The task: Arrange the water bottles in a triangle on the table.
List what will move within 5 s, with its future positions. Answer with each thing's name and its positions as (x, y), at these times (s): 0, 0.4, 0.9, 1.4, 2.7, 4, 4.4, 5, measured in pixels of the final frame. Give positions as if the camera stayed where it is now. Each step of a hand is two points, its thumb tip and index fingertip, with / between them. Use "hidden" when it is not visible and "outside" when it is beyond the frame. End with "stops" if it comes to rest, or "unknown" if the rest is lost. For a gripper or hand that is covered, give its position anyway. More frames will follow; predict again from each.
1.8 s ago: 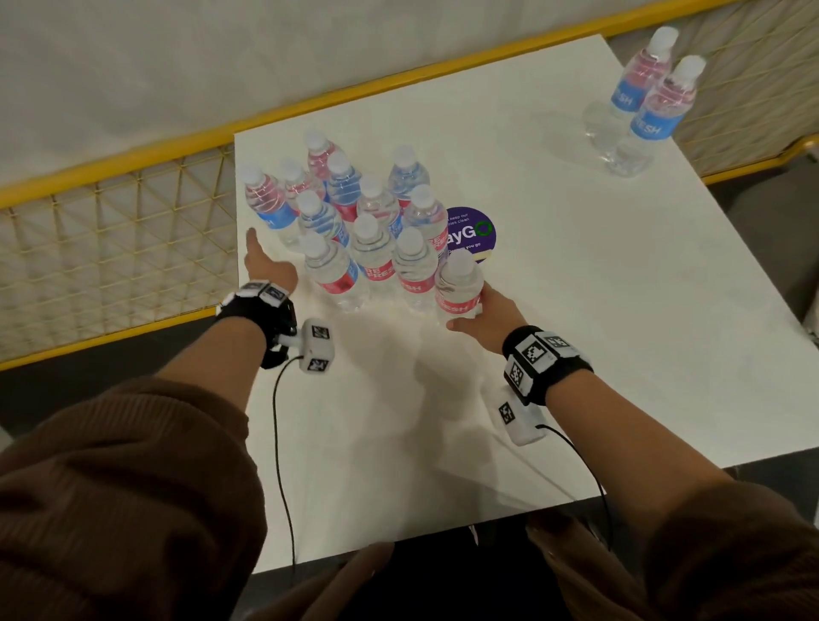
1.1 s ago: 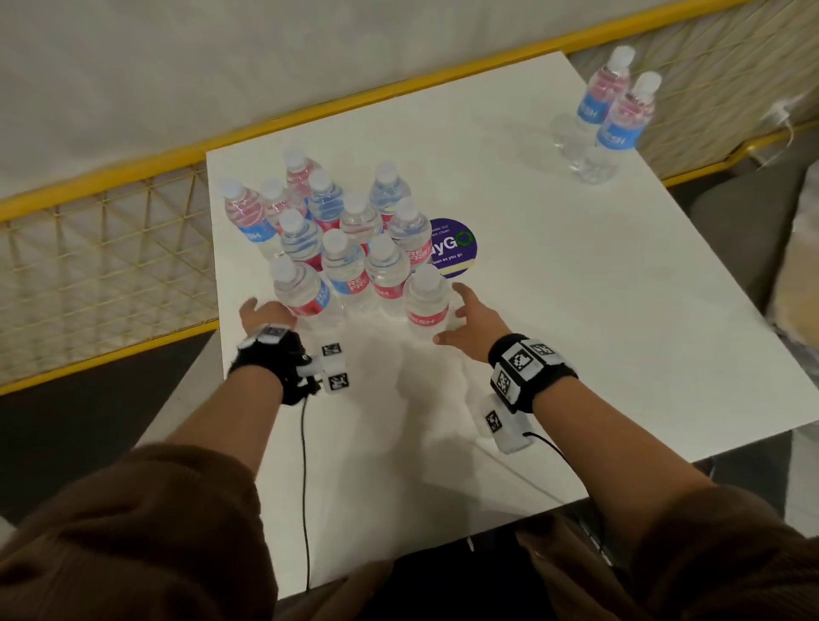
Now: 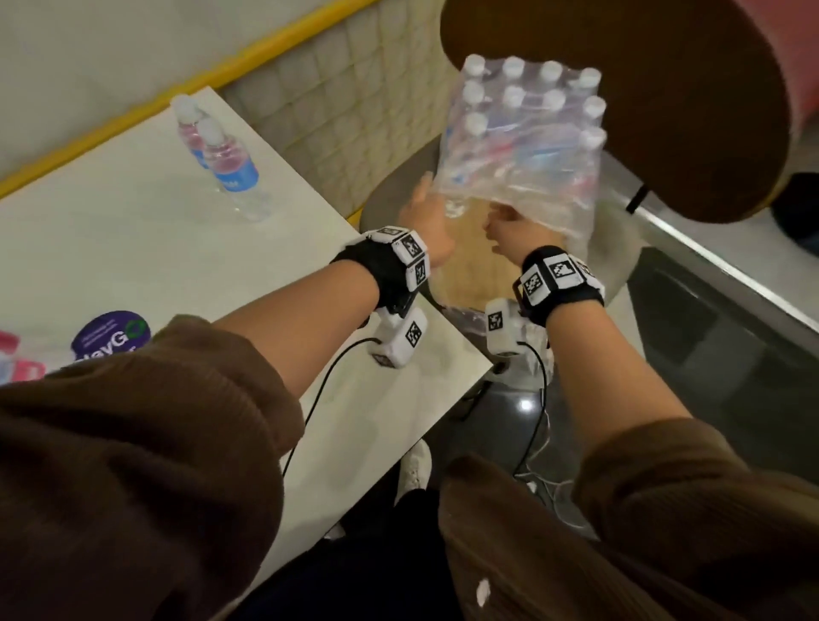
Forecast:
small water bottle: (468, 154) (474, 156) (461, 192) (456, 201) (64, 406) (15, 398) stops
small water bottle: (584, 164) (584, 164) (584, 164) (570, 169) (99, 451) hidden hidden hidden
small water bottle: hidden hidden hidden hidden hidden (498, 119) (521, 110) (518, 146)
left hand: (444, 233)/(447, 190) (446, 217)/(446, 182) (486, 194)/(464, 165) (476, 188)/(459, 196) (50, 402)/(77, 369) (418, 282)/(441, 260) (461, 187)/(466, 135) (481, 222)/(484, 186)
right hand: (480, 226)/(475, 218) (484, 172)/(495, 171) (492, 203)/(505, 196) (552, 194)/(588, 182) (112, 481)/(108, 418) (443, 288)/(438, 273) (488, 173)/(508, 173) (488, 185)/(489, 184)

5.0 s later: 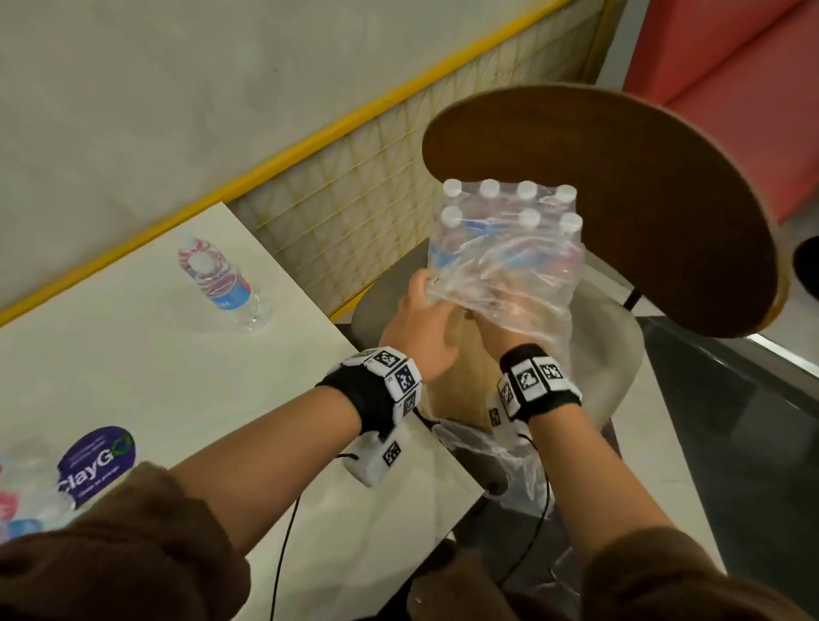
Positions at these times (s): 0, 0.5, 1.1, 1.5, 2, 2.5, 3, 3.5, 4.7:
small water bottle: hidden hidden hidden (7, 588) (7, 588) (7, 588) (7, 588) outside hidden
small water bottle: (484, 284) (449, 322) (344, 390) (72, 575) outside outside outside outside hidden
small water bottle: (526, 241) (526, 240) (499, 336) (331, 449) outside outside outside outside hidden
left hand: (459, 345)/(461, 307) (466, 337)/(448, 300) (399, 395)/(375, 338) (197, 516)/(170, 470) outside outside outside outside (378, 386)/(386, 382)
right hand: (467, 304)/(471, 298) (504, 298)/(511, 274) (478, 350)/(496, 326) (328, 452)/(324, 415) outside/(99, 596) outside/(85, 596) outside/(46, 594) outside/(22, 584) (460, 397)/(454, 380)

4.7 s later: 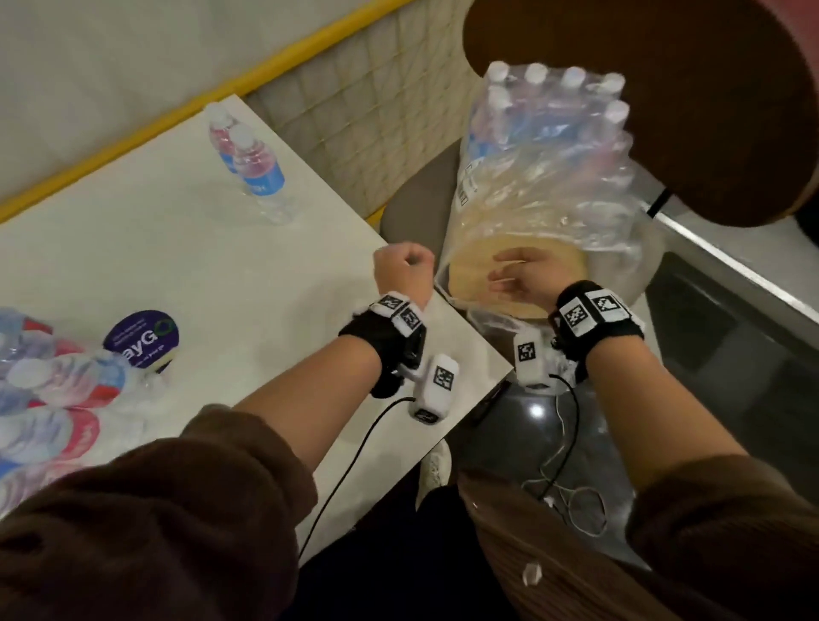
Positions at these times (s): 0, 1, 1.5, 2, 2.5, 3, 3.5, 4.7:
small water bottle: hidden hidden hidden hidden hidden (3, 507) hidden (74, 485)
small water bottle: (607, 138) (598, 131) (481, 213) (476, 213) (444, 246) (220, 368) (142, 427) (142, 427)
small water bottle: (490, 124) (490, 124) (492, 121) (526, 169) (500, 241) (276, 355) (194, 409) (118, 415)
left hand: (425, 261)/(430, 261) (506, 214)/(486, 175) (506, 222)/(487, 206) (500, 220)/(474, 204) (466, 245)/(440, 235) (224, 339)/(216, 347) (48, 387)/(51, 368) (1, 525)/(15, 525)
right hand: (499, 277)/(494, 263) (576, 222)/(577, 212) (504, 167)/(494, 156) (513, 180)/(527, 164) (497, 233)/(515, 228) (267, 339)/(279, 320) (161, 457)/(201, 377) (110, 508)/(184, 409)

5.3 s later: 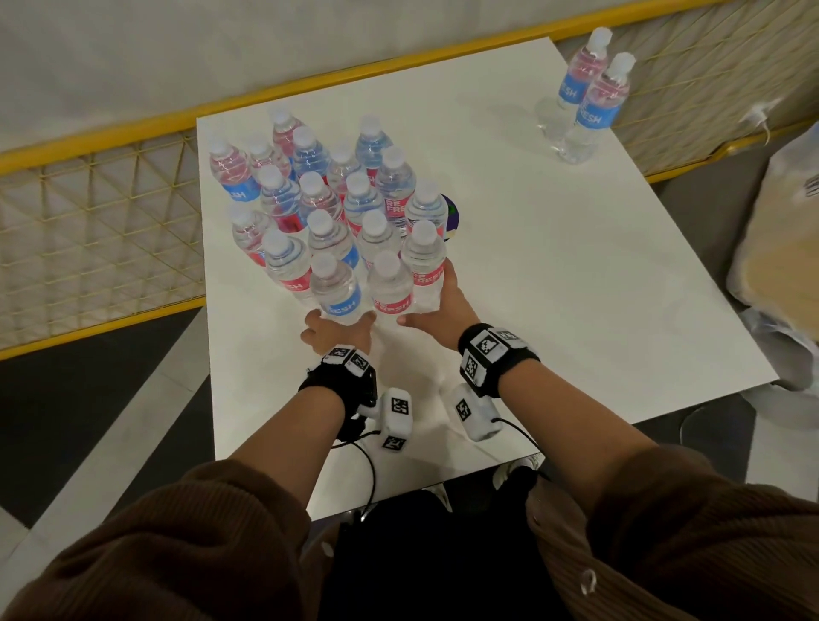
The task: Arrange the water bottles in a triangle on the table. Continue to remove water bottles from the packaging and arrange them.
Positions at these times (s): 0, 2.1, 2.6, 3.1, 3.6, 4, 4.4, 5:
clear plastic bottle packaging: (781, 243) (808, 238) (818, 227) (818, 232) outside outside (813, 258) (813, 258)
small water bottle: (335, 288) hidden hidden hidden hidden hidden (371, 267) hidden
small water bottle: (390, 284) hidden hidden hidden hidden hidden (409, 268) hidden
small water bottle: (424, 257) hidden hidden hidden hidden hidden (434, 241) hidden
small water bottle: hidden outside outside outside outside (791, 188) (557, 231) (481, 268)
small water bottle: outside outside outside outside outside (788, 271) (592, 231) (487, 223)
left hand: (369, 312)/(318, 316) outside outside outside outside outside/(783, 181) (586, 226)/(554, 230) (478, 260)/(485, 250)
right hand: (393, 321)/(439, 258) outside unknown

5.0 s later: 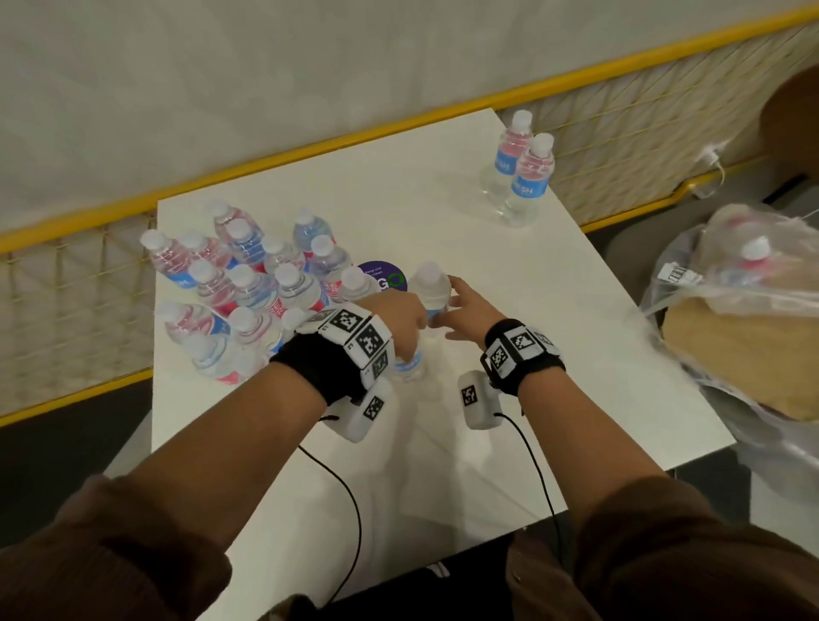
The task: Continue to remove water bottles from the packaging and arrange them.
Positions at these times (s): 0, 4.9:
clear plastic bottle packaging: (740, 314) (809, 267)
small water bottle: (746, 265) (704, 312)
left hand: (405, 344)/(412, 334) (704, 315)/(692, 303)

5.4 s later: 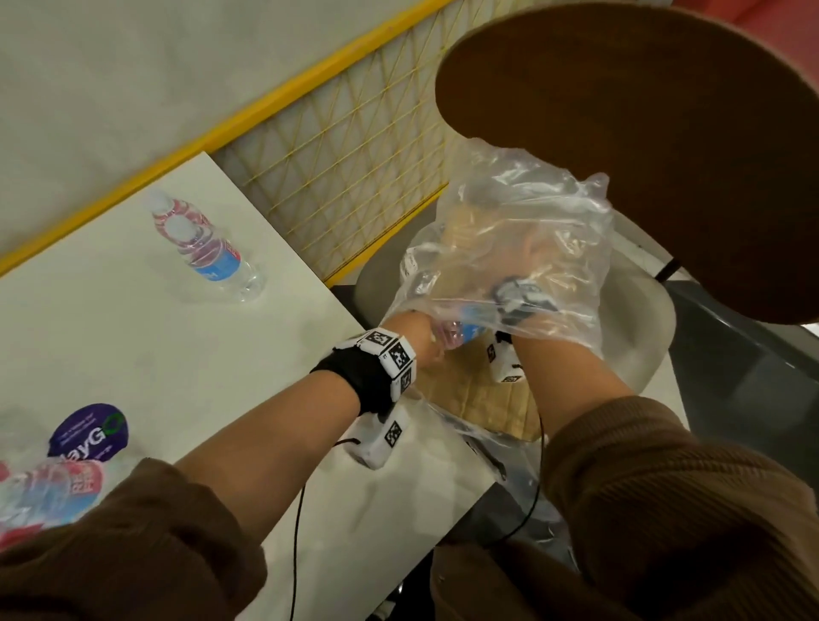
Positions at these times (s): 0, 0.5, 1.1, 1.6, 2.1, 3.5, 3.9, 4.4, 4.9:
clear plastic bottle packaging: (513, 273) (516, 276) (529, 286) stops
small water bottle: (454, 328) (435, 318) (256, 386) (110, 482) hidden (216, 332) (240, 301) (241, 286) (248, 282)
small water bottle: hidden (553, 290) (407, 439) (130, 585) hidden (285, 322) (289, 297) (287, 291) (281, 293)
left hand: (441, 342)/(426, 340) (436, 298)/(406, 308) (260, 353)/(244, 348) (86, 468)/(93, 471) (194, 432)/(185, 385) (229, 329)/(210, 309) (261, 331)/(228, 308) (251, 319)/(228, 299) (252, 318)/(234, 298)

